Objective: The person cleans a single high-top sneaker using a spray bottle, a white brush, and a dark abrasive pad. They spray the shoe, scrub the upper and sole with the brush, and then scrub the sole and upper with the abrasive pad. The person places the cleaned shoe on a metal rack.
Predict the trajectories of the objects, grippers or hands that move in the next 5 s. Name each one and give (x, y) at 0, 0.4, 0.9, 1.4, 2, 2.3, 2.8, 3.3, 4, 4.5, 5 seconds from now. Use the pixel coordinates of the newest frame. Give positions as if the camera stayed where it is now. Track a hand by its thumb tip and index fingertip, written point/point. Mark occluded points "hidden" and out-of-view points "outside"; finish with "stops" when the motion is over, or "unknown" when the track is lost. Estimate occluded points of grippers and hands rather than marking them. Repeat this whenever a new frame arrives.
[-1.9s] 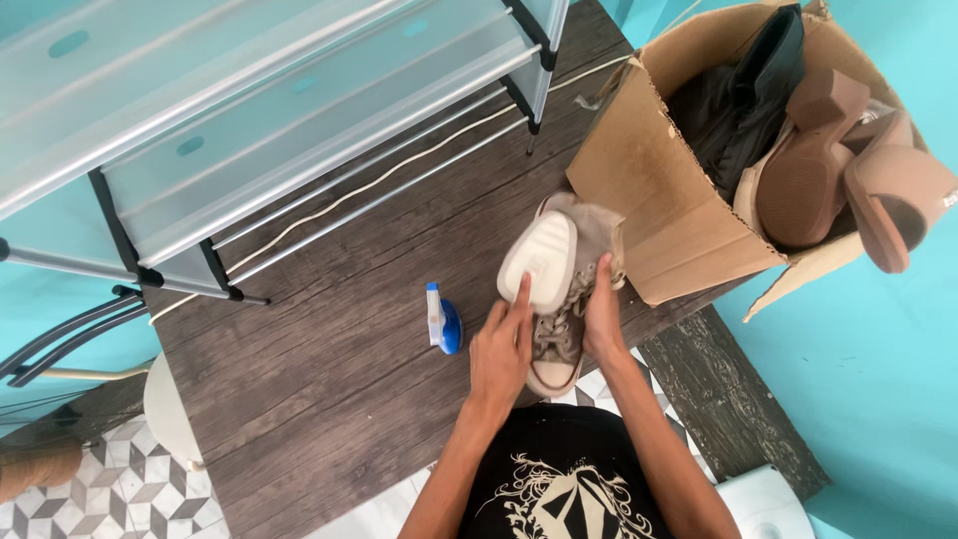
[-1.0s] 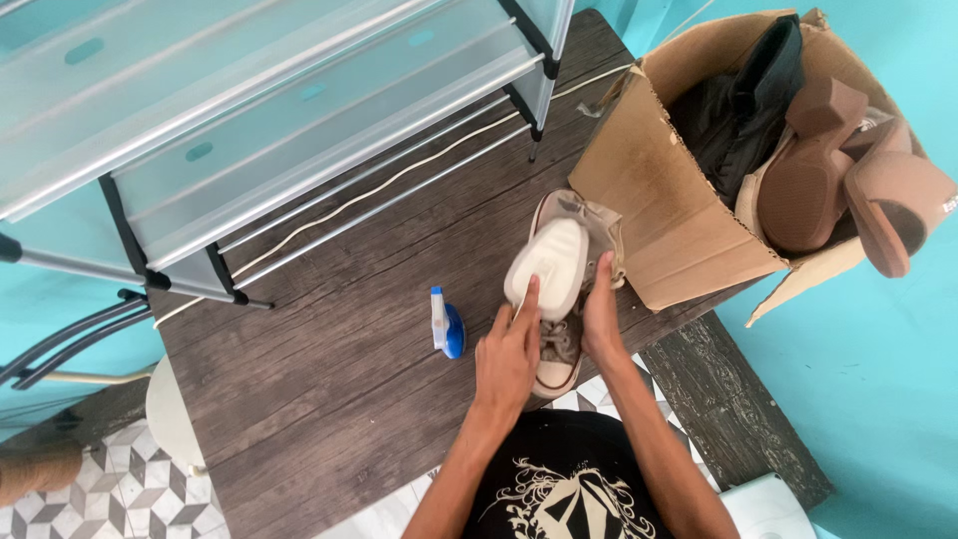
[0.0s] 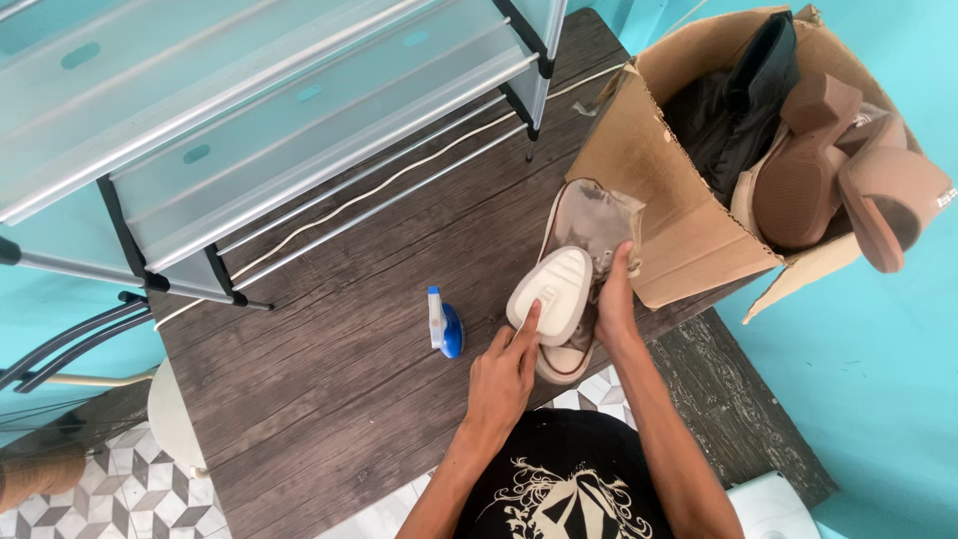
grey high-top sneaker: (587, 269) (594, 273) (565, 300) (553, 317) (557, 317) (584, 271) (575, 272) (579, 263) (575, 277) (568, 332) (573, 335)
white scrub brush with handle: (548, 298) (556, 301) (550, 278) (541, 279) (545, 279) (550, 297) (544, 303) (542, 311) (539, 292) (542, 261) (551, 275)
left hand: (538, 342)/(539, 300) (541, 344)/(542, 299) (540, 323)/(540, 280) (536, 320)/(534, 277) (536, 316)/(533, 276) (542, 339)/(537, 298) (536, 346)/(533, 304) (533, 357)/(531, 315) (532, 339)/(531, 296) (518, 302)/(537, 264) (514, 306)/(547, 273)
right hand: (630, 245)/(580, 246) (634, 252)/(586, 248) (610, 260)/(564, 254) (597, 268)/(556, 263) (602, 265)/(561, 262) (620, 247)/(569, 246) (617, 249)/(566, 249) (622, 234)/(581, 231) (612, 245)/(570, 243) (594, 265)/(571, 269) (589, 280)/(576, 284)

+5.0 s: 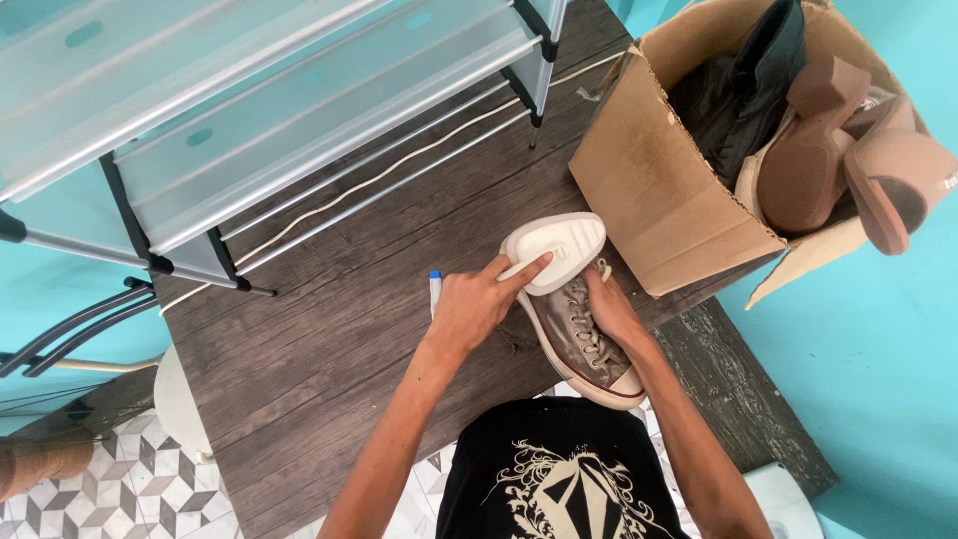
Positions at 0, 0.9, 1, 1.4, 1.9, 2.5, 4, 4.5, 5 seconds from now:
grey high-top sneaker: (575, 319) (583, 302) (582, 300) (570, 308) (564, 318) (571, 308) (563, 292) (557, 306) (553, 316)
white scrub brush with handle: (552, 255) (533, 243) (533, 237) (540, 243) (542, 247) (534, 244) (540, 235) (540, 250) (535, 265)
left hand: (515, 286)/(549, 253) (493, 283)/(528, 251) (493, 279)/(526, 248) (497, 283)/(529, 250) (504, 283)/(532, 251) (502, 279)/(521, 250) (537, 278)/(528, 237) (536, 292)/(529, 251) (527, 312)/(522, 269)
right hand: (592, 263)/(578, 268) (596, 252)/(590, 260) (592, 250)/(590, 269) (586, 260)/(581, 269) (573, 266)/(569, 270) (589, 259)/(579, 272) (583, 261)/(562, 252) (586, 269)/(554, 266) (593, 275)/(551, 266)

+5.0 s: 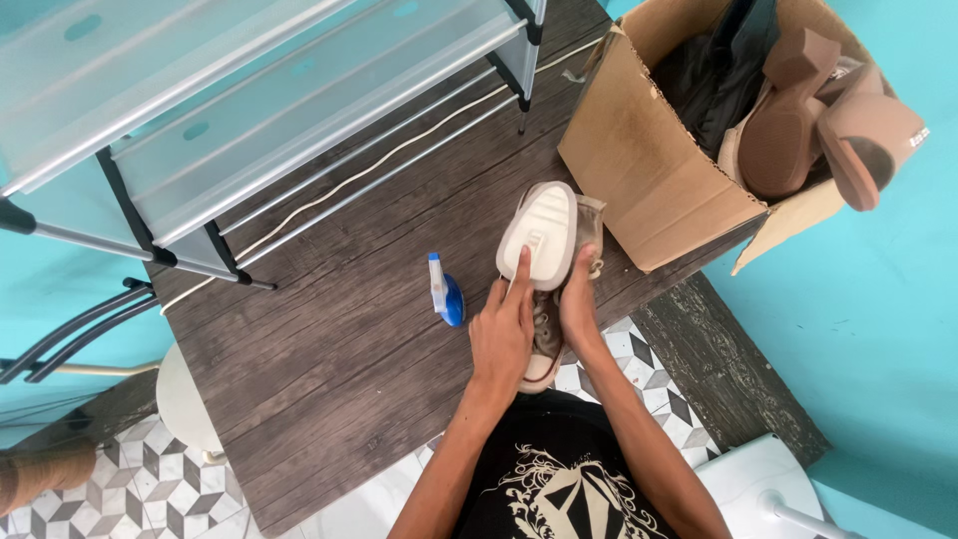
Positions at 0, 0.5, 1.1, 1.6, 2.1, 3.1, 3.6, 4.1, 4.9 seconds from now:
grey high-top sneaker: (554, 295) (539, 303) (548, 287) (547, 298) (536, 312) (533, 338) (555, 260) (554, 292) (546, 303)
white scrub brush with handle: (536, 243) (523, 246) (521, 263) (530, 262) (526, 266) (521, 281) (519, 289) (524, 273) (528, 230)
left hand: (529, 289)/(523, 246) (519, 294)/(512, 252) (508, 307)/(506, 265) (514, 304)/(515, 260) (508, 309)/(514, 265) (503, 317)/(508, 277) (508, 334)/(507, 290) (515, 315)/(515, 272) (518, 270)/(513, 230)
right hand: (592, 252)/(549, 248) (573, 259)/(543, 260) (587, 250)/(557, 248) (593, 259)/(552, 253) (595, 261)/(545, 251) (575, 280)/(540, 291) (603, 235)/(570, 231) (598, 259)/(562, 260) (588, 265)/(565, 264)

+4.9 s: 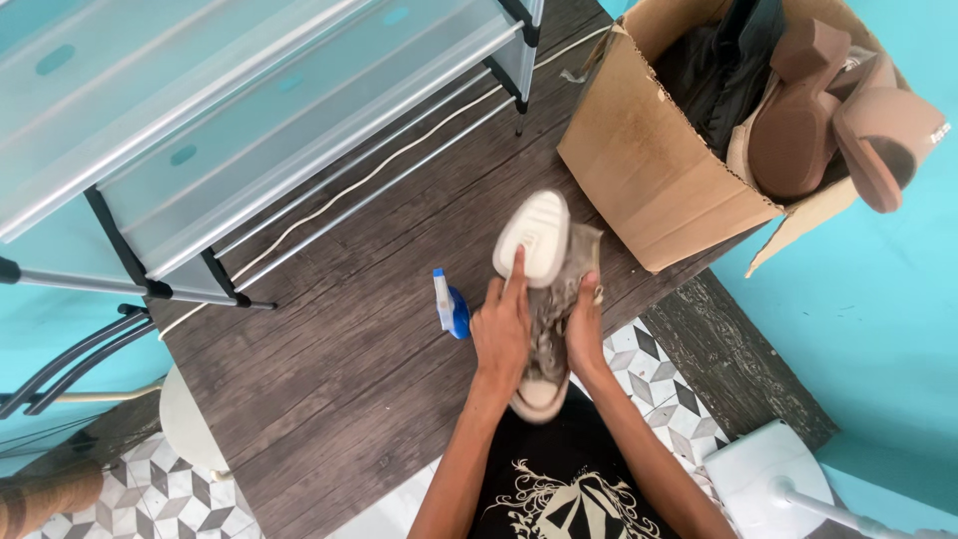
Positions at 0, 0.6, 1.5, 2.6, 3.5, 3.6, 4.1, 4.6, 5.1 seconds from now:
grey high-top sneaker: (552, 314) (575, 227) (564, 273) (552, 207) (503, 216) (497, 214) (499, 194) (572, 192) (565, 204)
white scrub brush with handle: (531, 244) (537, 277) (519, 265) (502, 239) (605, 240) (587, 266) (579, 272) (564, 252) (569, 276)
left hand: (523, 286)/(516, 246) (533, 328)/(524, 286) (549, 277)/(542, 269) (536, 220)/(546, 227) (503, 234)/(494, 222) (505, 234)/(489, 223) (510, 231)/(516, 225) (505, 228)/(549, 220) (509, 232)/(549, 224)
right hand: (595, 275)/(570, 272) (623, 196)/(596, 197) (611, 228)/(578, 237) (556, 267)/(554, 258) (662, 303)/(659, 300) (659, 321)/(655, 310) (628, 312)/(629, 299) (585, 305)/(585, 265) (596, 324)/(594, 283)

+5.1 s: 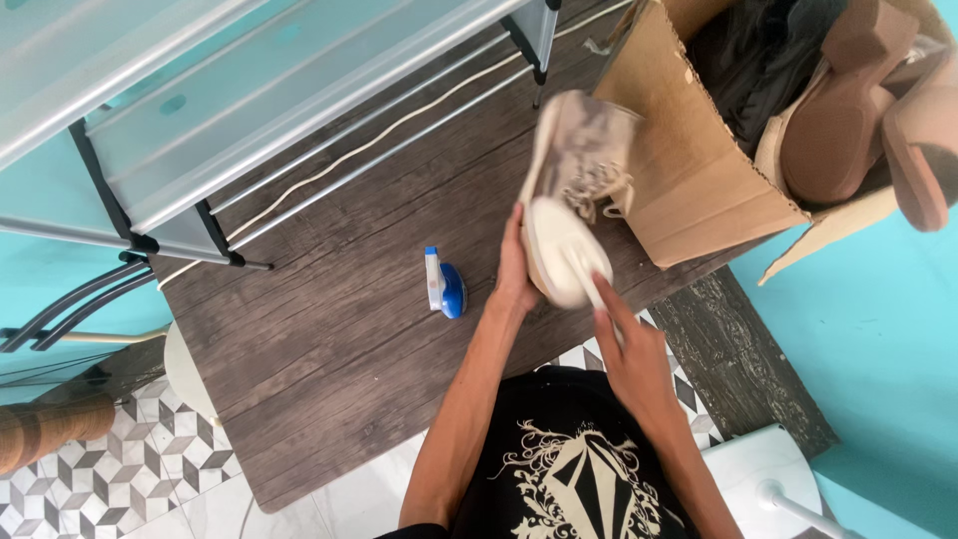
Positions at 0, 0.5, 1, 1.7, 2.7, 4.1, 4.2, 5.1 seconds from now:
grey high-top sneaker: (576, 183) (559, 199) (541, 194) (536, 216) (549, 271) (538, 255) (540, 252) (552, 252)
white scrub brush with handle: (572, 259) (590, 293) (577, 303) (583, 317) (575, 259) (568, 253) (573, 294) (571, 284)
left hand: (515, 208)/(557, 203) (512, 206)/(564, 213) (503, 195)/(540, 198) (521, 240)/(511, 216) (536, 290)/(522, 264) (524, 259)/(519, 243) (526, 252)/(515, 242) (530, 254)/(525, 233)
right hand: (595, 311)/(597, 269) (604, 356)/(610, 311) (593, 367)/(599, 320) (598, 382)/(606, 337) (589, 311)/(602, 274) (575, 300)/(596, 264) (583, 358)/(602, 321) (568, 346)/(586, 299)

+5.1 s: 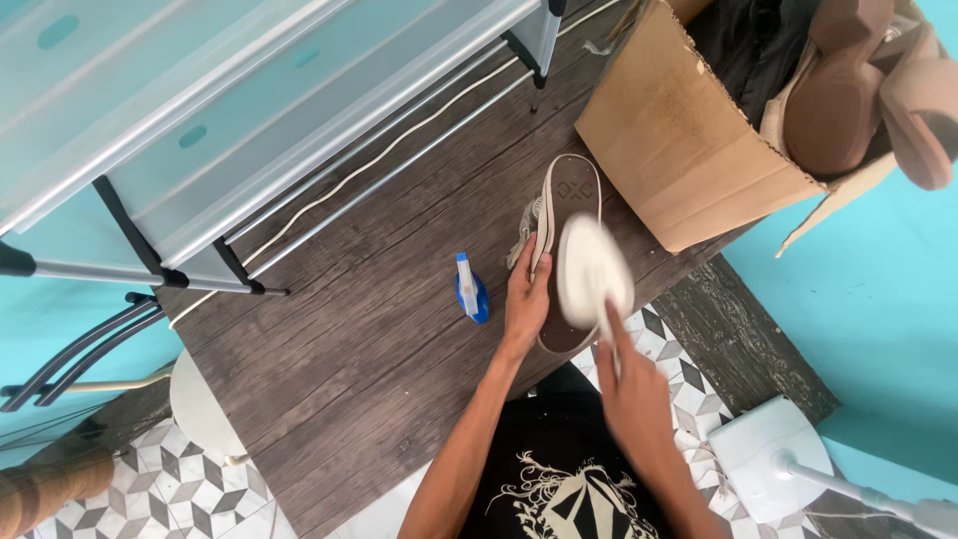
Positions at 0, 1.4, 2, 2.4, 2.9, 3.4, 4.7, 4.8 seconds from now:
grey high-top sneaker: (566, 252) (540, 235) (541, 237) (544, 241) (540, 245) (556, 265) (542, 236) (549, 247)
white scrub brush with handle: (594, 280) (568, 260) (589, 246) (586, 246) (588, 297) (577, 201) (567, 214) (564, 190)
left hand: (545, 256)/(536, 235) (523, 238)/(531, 226) (544, 247)/(549, 233) (543, 263)/(557, 252) (526, 256)/(546, 244) (571, 283)/(547, 259) (533, 236)/(519, 223) (531, 249)/(507, 234)
right hand: (598, 341)/(611, 294) (575, 323)/(589, 279) (593, 303)/(606, 262) (593, 302)/(600, 260) (593, 351)/(602, 310) (590, 234)/(598, 202) (582, 261)/(587, 223) (574, 229)/(580, 192)

